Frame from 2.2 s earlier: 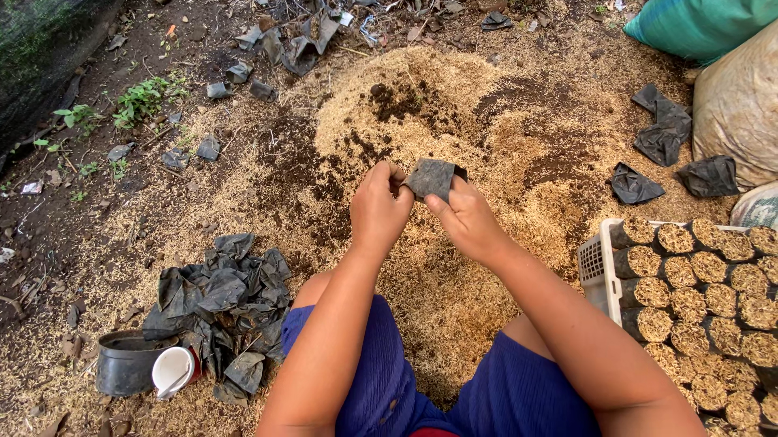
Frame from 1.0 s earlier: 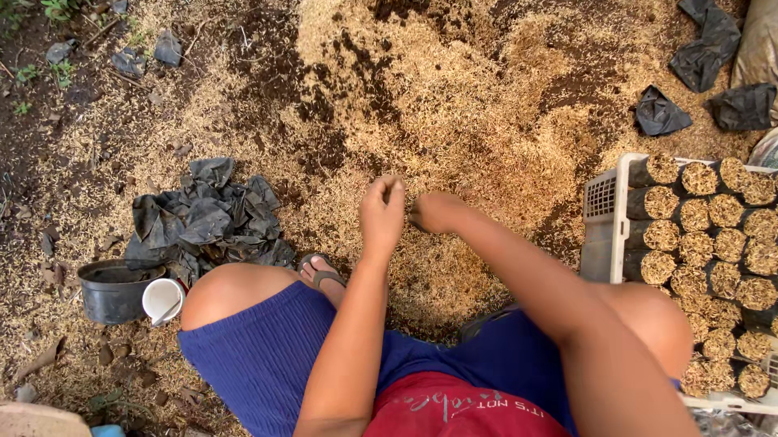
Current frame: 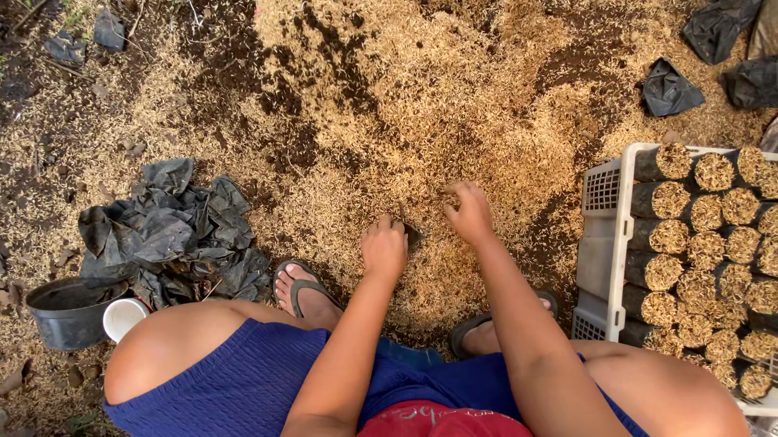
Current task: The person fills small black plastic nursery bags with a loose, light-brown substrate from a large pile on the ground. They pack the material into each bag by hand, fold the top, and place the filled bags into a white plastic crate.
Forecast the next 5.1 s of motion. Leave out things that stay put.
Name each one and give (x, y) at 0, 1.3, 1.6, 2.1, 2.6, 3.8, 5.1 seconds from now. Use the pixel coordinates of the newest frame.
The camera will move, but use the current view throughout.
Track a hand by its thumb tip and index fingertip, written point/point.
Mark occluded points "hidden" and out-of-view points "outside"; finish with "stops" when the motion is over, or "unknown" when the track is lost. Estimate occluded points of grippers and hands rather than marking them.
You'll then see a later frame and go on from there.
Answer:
left hand: (403, 238)/(396, 233) (402, 249)/(404, 229) (388, 224)/(378, 221) (199, 297)/(211, 265) (127, 328)/(181, 271) (404, 240)/(411, 221) (411, 235)/(408, 234)
right hand: (445, 207)/(447, 190) (424, 227)/(421, 214) (471, 213)/(500, 213) (459, 215)/(480, 201) (459, 201)/(482, 202) (422, 254)/(418, 247) (441, 231)/(443, 223)

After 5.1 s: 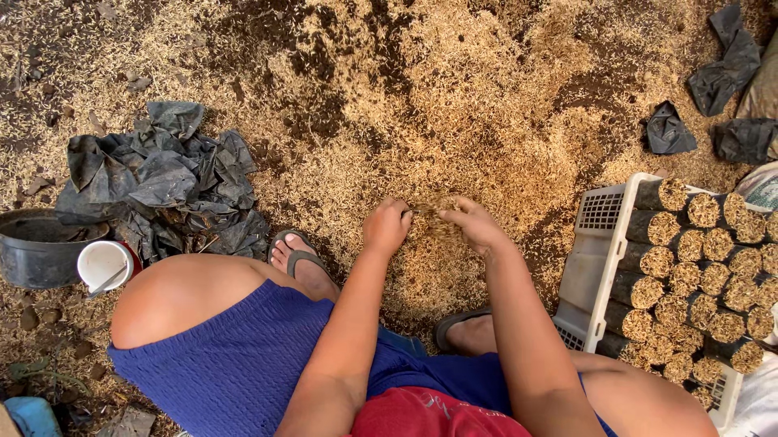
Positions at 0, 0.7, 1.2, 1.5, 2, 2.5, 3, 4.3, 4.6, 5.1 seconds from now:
small black plastic nursery bag: (416, 218) (416, 220) (388, 185) (407, 213) (417, 227) (424, 226) (419, 220) (426, 223) (425, 229) (429, 230)
left hand: (409, 214)/(405, 213) (408, 217)/(409, 211) (378, 179)/(379, 175) (391, 202)/(391, 206) (404, 218)/(403, 218) (411, 225)/(416, 214) (405, 212)/(405, 207) (413, 222)/(411, 216) (412, 223)/(414, 215) (419, 220)/(414, 217)
right hand: (442, 214)/(442, 206) (421, 231)/(420, 223) (398, 259)/(388, 236) (452, 225)/(447, 206) (444, 222)/(445, 209) (439, 226)/(437, 213) (432, 223)/(428, 214) (447, 214)/(442, 205) (431, 232)/(428, 228) (429, 232)/(443, 222)

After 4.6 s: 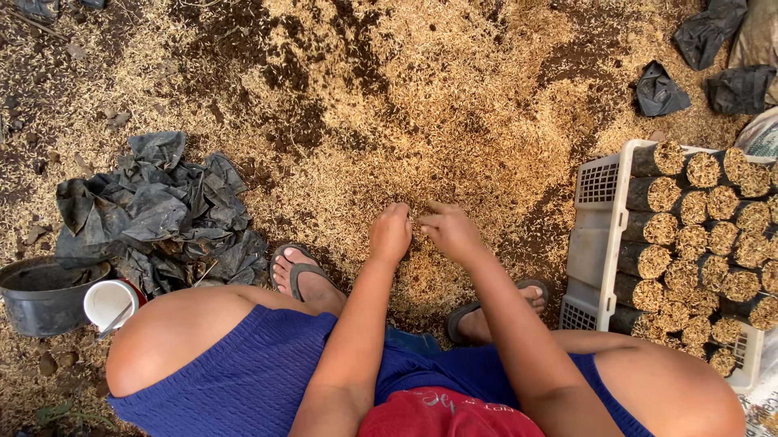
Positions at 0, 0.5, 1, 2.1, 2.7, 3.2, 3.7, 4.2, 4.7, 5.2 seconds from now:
left hand: (406, 220)/(407, 212) (412, 216)/(407, 213) (413, 217)/(413, 208) (416, 215)/(416, 212) (406, 211)/(407, 202) (415, 217)/(409, 220) (416, 213)/(416, 213) (415, 219)/(406, 210) (424, 210)/(426, 206) (418, 211)/(416, 204)
right hand: (425, 227)/(422, 223) (424, 227)/(437, 215) (424, 225)/(422, 224) (421, 223)/(421, 217) (435, 215)/(440, 207) (450, 207)/(450, 204) (426, 228)/(425, 222) (421, 228)/(439, 213) (433, 226)/(430, 219) (423, 221)/(433, 209)

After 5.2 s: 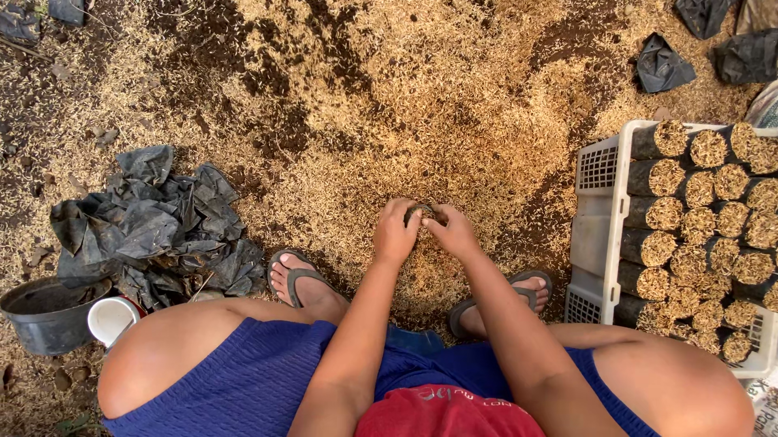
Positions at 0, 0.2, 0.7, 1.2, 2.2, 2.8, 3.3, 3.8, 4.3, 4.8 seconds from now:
small black plastic nursery bag: (423, 215) (422, 215) (422, 218) (421, 213) (427, 191) outside (759, 328) outside hidden hidden
left hand: (416, 212)/(414, 204) (416, 217)/(410, 203) (417, 212)/(407, 205) (409, 215)/(401, 202) (419, 204)/(409, 191) (417, 215)/(404, 193) (410, 221)/(394, 200) (429, 210)/(420, 203) (220, 248)/(188, 207) (232, 301)/(207, 300)
right hand: (423, 221)/(433, 208) (423, 218)/(432, 212) (448, 223)/(461, 210) (441, 216)/(437, 204) (448, 194)/(453, 201) outside outside/(775, 348) outside (593, 162)/(600, 160) (551, 176)/(560, 165)

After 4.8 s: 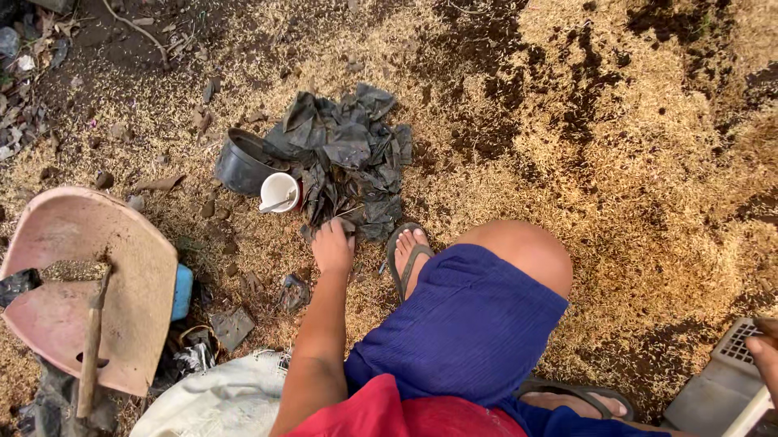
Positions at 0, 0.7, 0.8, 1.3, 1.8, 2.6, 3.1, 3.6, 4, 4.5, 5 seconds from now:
small black plastic nursery bag: (340, 227) outside outside outside outside outside outside outside outside outside outside
left hand: (351, 239)/(338, 225) (743, 143)/(726, 157) outside/(775, 187) outside outside/(776, 199) (749, 199)/(733, 200) (762, 209)/(745, 204) (748, 203)/(746, 200) (774, 207)/outside (771, 195)/outside outside
right hand: (719, 331)/(733, 328) outside outside outside outside outside outside outside outside outside/(775, 232) outside

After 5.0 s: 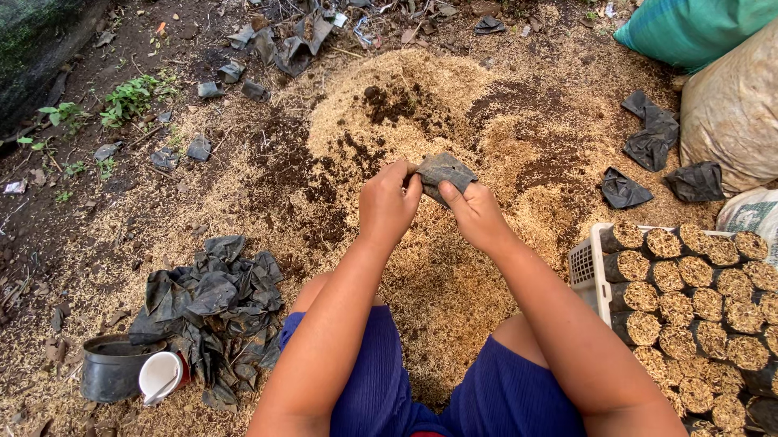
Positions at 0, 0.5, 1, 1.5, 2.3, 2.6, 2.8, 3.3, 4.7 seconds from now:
small black plastic nursery bag: (445, 176) (443, 179) (431, 200) (434, 195) (413, 288) (435, 285) (431, 282) (427, 295) (433, 302)
left hand: (416, 177)/(413, 176) (412, 175)/(419, 174) (414, 174)/(411, 176) (410, 188)/(412, 177) (404, 264)/(404, 259) (431, 290)/(432, 282) (433, 293)/(434, 285) (422, 291)/(416, 289) (429, 302)/(425, 298)
right hand: (442, 187)/(430, 189) (427, 202)/(427, 187) (416, 236)/(433, 223) (417, 227)/(424, 208) (418, 306)/(421, 305) (494, 251)/(493, 257) (525, 282)/(537, 286) (458, 281)/(493, 283) (447, 308)/(469, 295)

